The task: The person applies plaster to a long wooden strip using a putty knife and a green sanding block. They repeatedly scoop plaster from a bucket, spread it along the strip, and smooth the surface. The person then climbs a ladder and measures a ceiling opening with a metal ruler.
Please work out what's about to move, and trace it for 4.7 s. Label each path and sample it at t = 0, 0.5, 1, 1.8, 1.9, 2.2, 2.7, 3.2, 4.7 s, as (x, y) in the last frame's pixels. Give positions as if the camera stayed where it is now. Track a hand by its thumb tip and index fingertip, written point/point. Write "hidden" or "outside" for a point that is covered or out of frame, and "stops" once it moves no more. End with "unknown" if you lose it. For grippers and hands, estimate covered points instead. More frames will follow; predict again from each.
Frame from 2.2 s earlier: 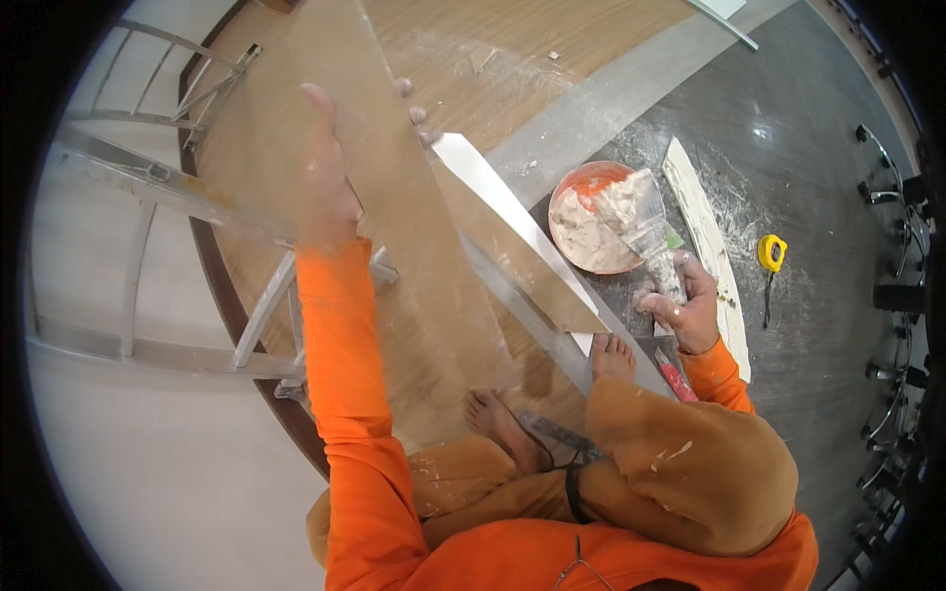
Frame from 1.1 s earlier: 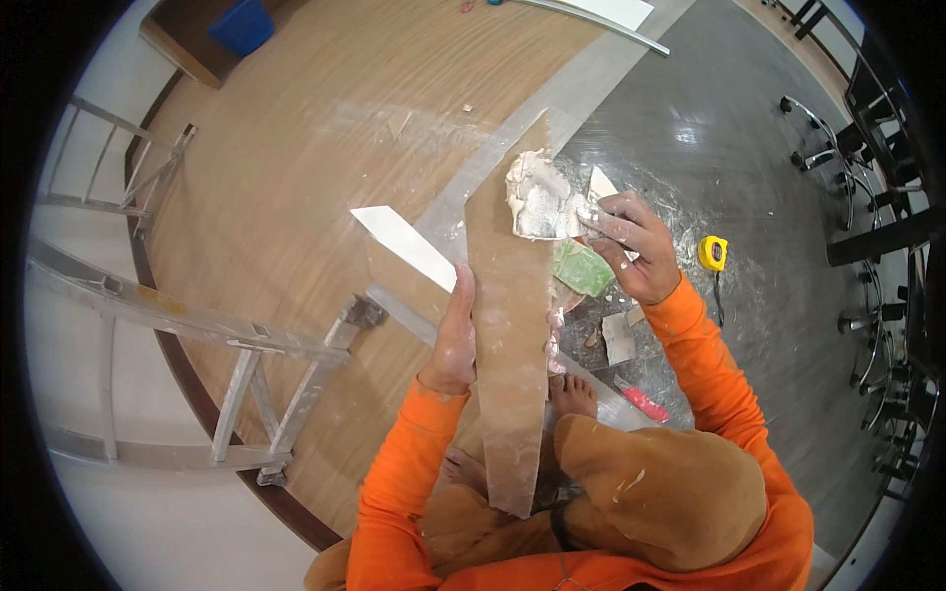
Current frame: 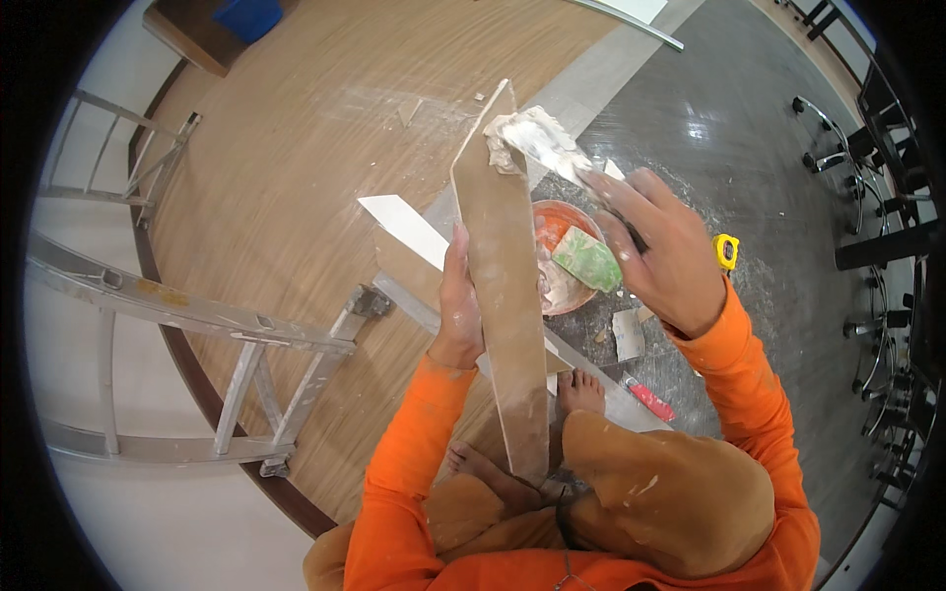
long brown board strip with angled ends: (503, 273) (495, 288) (411, 314) (402, 310) (421, 316) (467, 331) (447, 293) (482, 301) (513, 281)
wide metal putty knife: (562, 155) (502, 214) (456, 329) (553, 414) (567, 391) (510, 359) (566, 244) (491, 186) (609, 88)
left hand: (440, 220)/(518, 207) (412, 234)/(486, 201) (318, 260)/(398, 216) (285, 254)/(322, 208) (308, 244)/(354, 201) (381, 229)/(443, 202) (370, 214)/(456, 194) (409, 220)/(489, 199) (460, 214)/(518, 201)
right hand: (612, 225)/(592, 178) (550, 280)/(520, 240) (500, 385)/(472, 351) (599, 444)/(563, 423) (611, 424)/(576, 405) (581, 359)/(524, 358) (617, 302)/(585, 264) (532, 230)/(511, 197) (702, 106)/(630, 83)

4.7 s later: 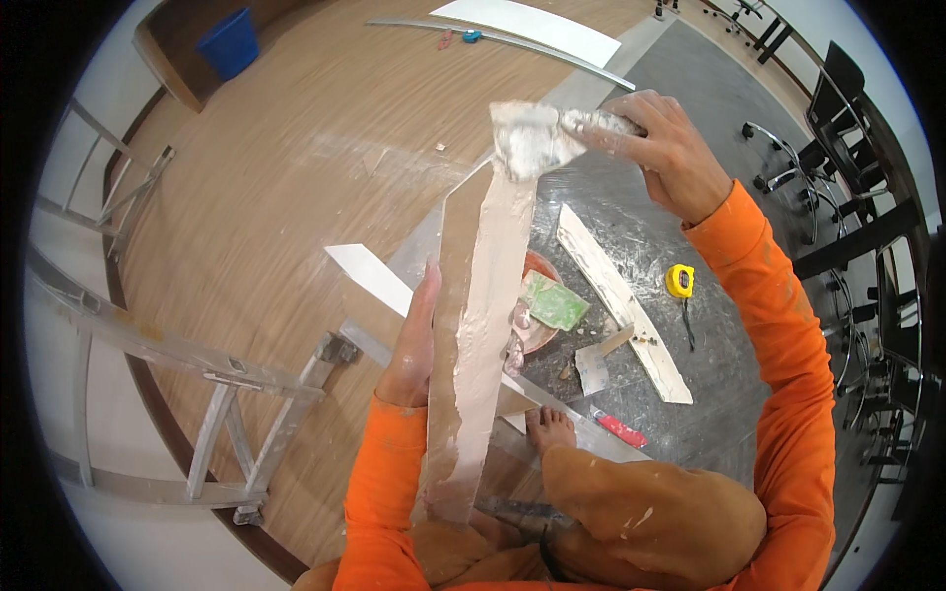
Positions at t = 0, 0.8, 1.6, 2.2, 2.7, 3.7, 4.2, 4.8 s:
long brown board strip with angled ends: (476, 318) (477, 297) (387, 353) (404, 363) (385, 361) (464, 402) (463, 400) (471, 384)
wide metal putty knife: (556, 136) (537, 148) (476, 419) (541, 399) (518, 437) (530, 312) (524, 311) (510, 314)
left hand: (425, 258)/(477, 245) (433, 250)/(504, 241) (286, 288)/(342, 243) (288, 299)/(324, 252) (274, 298)/(334, 247) (389, 322)/(425, 305) (406, 327)/(442, 320) (417, 311)/(457, 308)
right hand: (640, 143)/(573, 130) (573, 235)/(557, 185) (522, 460)/(491, 430) (575, 432)/(547, 401) (579, 426)/(530, 435) (551, 318)/(544, 311) (535, 309)/(536, 307) (512, 318)/(510, 316)

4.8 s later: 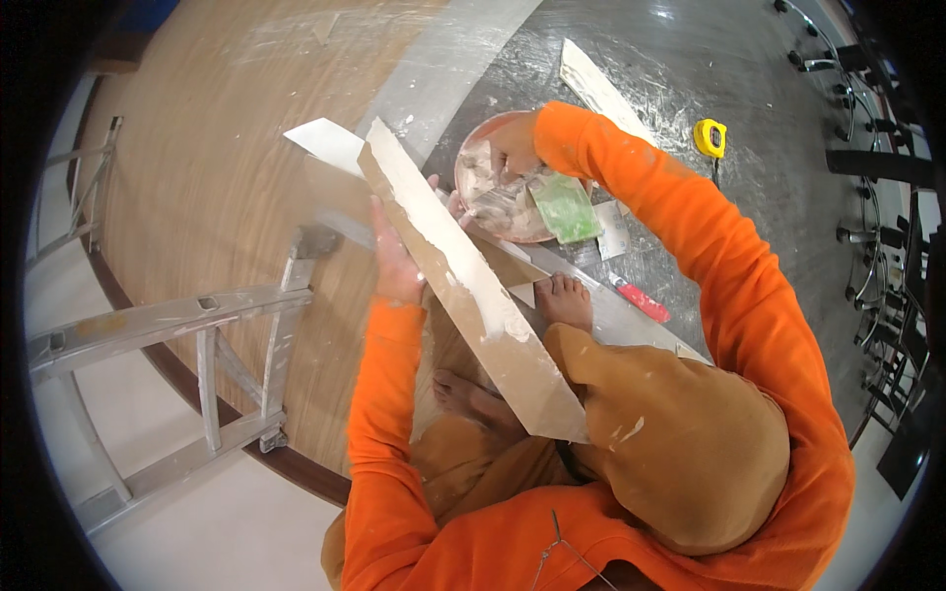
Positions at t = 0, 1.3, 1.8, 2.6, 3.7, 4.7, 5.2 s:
long brown board strip with angled ends: (455, 278) (372, 275) (327, 277) (318, 258) (342, 239) (356, 244) (381, 233)
wide metal putty knife: (500, 177) (501, 344) (519, 333) (447, 340) (505, 322) (526, 331) (587, 309)
left hand: (369, 196)/(427, 179) (263, 242)/(341, 168) (210, 264)/(246, 185) (211, 273)/(223, 201) (223, 241)/(238, 179) (230, 238)/(267, 180) (236, 228)/(274, 178)
right hand: (503, 184)/(500, 179) (549, 349)/(519, 348) (595, 353)/(555, 350) (545, 410)/(479, 366) (599, 368)/(542, 345) (607, 369)/(558, 346) (629, 350)/(601, 320)

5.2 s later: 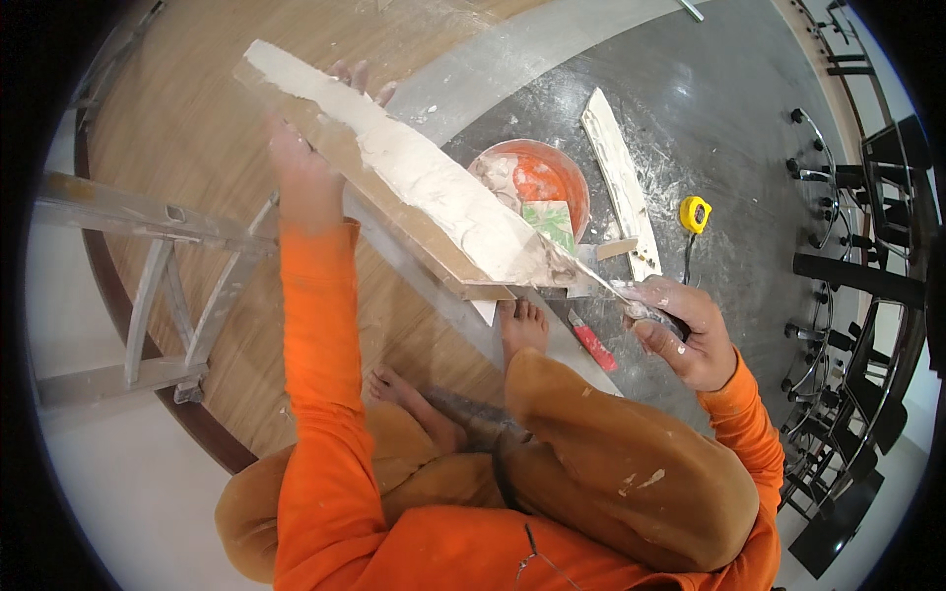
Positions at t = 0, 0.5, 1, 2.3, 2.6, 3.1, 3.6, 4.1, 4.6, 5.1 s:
long brown board strip with angled ends: (402, 170) (445, 225) (443, 230) (415, 175) (429, 184) (428, 196) (427, 161) (447, 152) (420, 160) (439, 195)
wide metal putty knife: (609, 287) (537, 360) (515, 395) (630, 290) (575, 308) (596, 257) (596, 288) (652, 258) (670, 256) (569, 291)
left hand: (262, 101)/(319, 74) (383, 110)/(409, 108) (384, 119)/(406, 128) (300, 111)/(337, 101) (326, 109)/(379, 100) (325, 115)/(375, 105) (295, 121)/(341, 105) (308, 95)/(351, 84) (285, 91)/(329, 76) (363, 87)/(444, 62)
right hand: (637, 336)/(624, 297) (596, 346)/(557, 345) (574, 366)/(530, 379) (675, 334)/(651, 308) (648, 334)/(600, 317) (649, 297)/(612, 275) (650, 338)/(616, 307) (687, 317)/(671, 286) (701, 315)/(689, 285) (610, 318)/(588, 295)

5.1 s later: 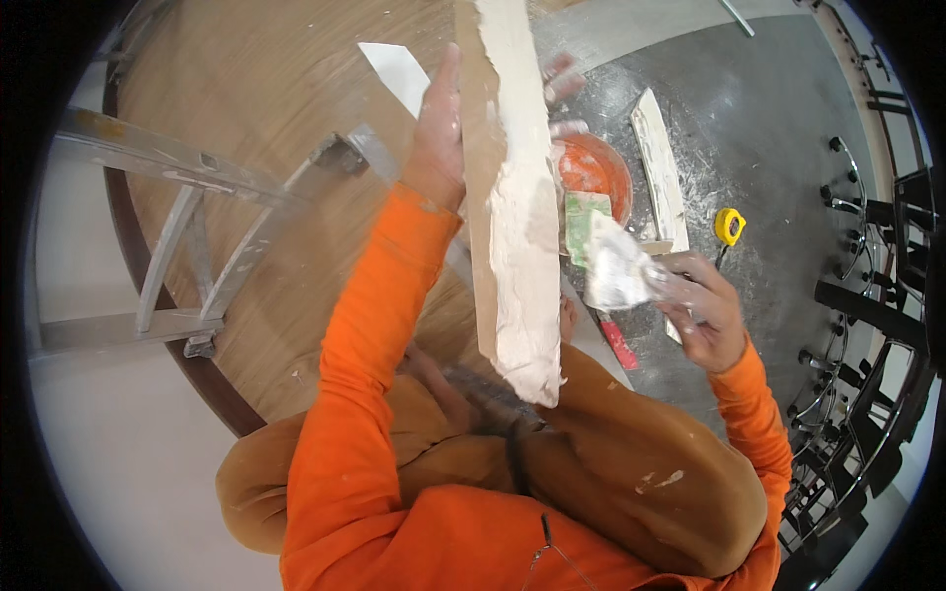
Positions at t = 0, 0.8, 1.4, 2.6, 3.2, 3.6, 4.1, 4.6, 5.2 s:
long brown board strip with angled ends: (511, 163) (564, 158) (512, 220) (547, 216) (618, 173) (644, 151) (648, 133) (684, 124) (669, 83)
wide metal putty knife: (633, 273) (621, 207) (534, 375) (607, 189) (695, 79) (739, 34) (781, 21) (775, 19) (811, 33)
left hand: (448, 43)/(530, 34) (532, 75)/(608, 93) (489, 111)/(547, 116) (534, 112)/(592, 122) (575, 99)/(661, 127) (611, 91)/(665, 136) (612, 84)/(669, 135) (637, 77)/(697, 133) (616, 37)/(688, 92)
right hand: (667, 306)/(654, 279) (678, 252)/(646, 223) (593, 365)/(562, 364) (676, 172)/(629, 179) (760, 85)/(714, 74) (799, 59)/(754, 36) (825, 63)/(799, 26) (807, 73)/(794, 33) (828, 90)/(820, 47)

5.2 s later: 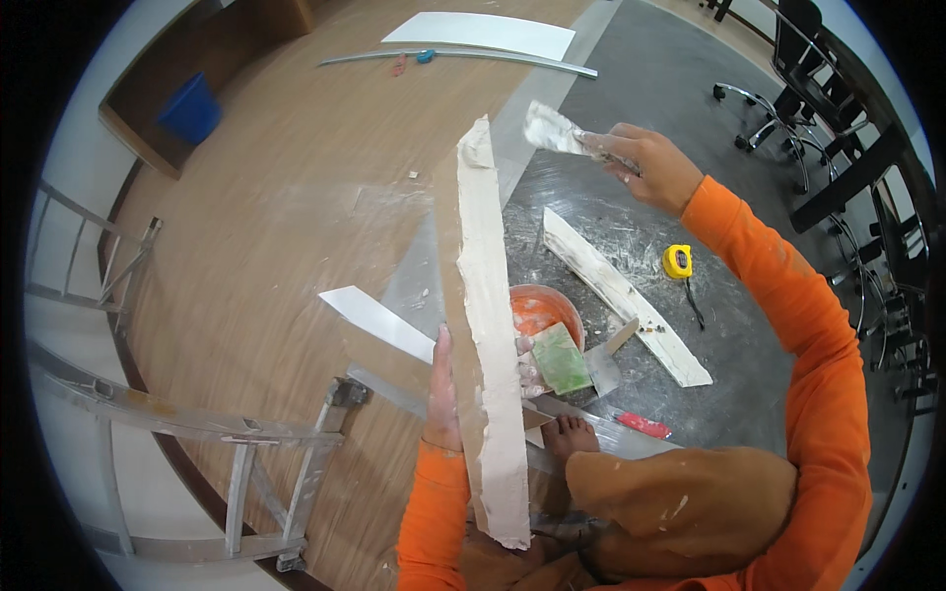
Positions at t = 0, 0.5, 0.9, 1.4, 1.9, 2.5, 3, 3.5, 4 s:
long brown board strip with angled ends: (480, 325) (499, 324) (476, 331) (447, 378) (438, 408) (459, 425) (463, 429) (435, 412) (448, 399)
wide metal putty knife: (569, 137) (518, 170) (496, 264) (477, 409) (513, 483) (536, 476) (526, 486) (536, 427) (499, 430)
left hand: (433, 329)/(501, 312) (466, 324)/(523, 310) (443, 328)/(504, 311) (395, 356)/(438, 324) (368, 375)/(393, 339) (387, 376)/(413, 352) (395, 372)/(416, 352) (360, 364)/(384, 333) (376, 364)/(404, 331)
right hand: (614, 170)/(582, 143) (540, 207)/(530, 182) (527, 305)/(517, 272) (520, 438)/(500, 416) (562, 504)/(540, 486) (581, 447)/(552, 460) (578, 455)/(546, 468) (588, 418)/(548, 422) (546, 426)/(501, 424)

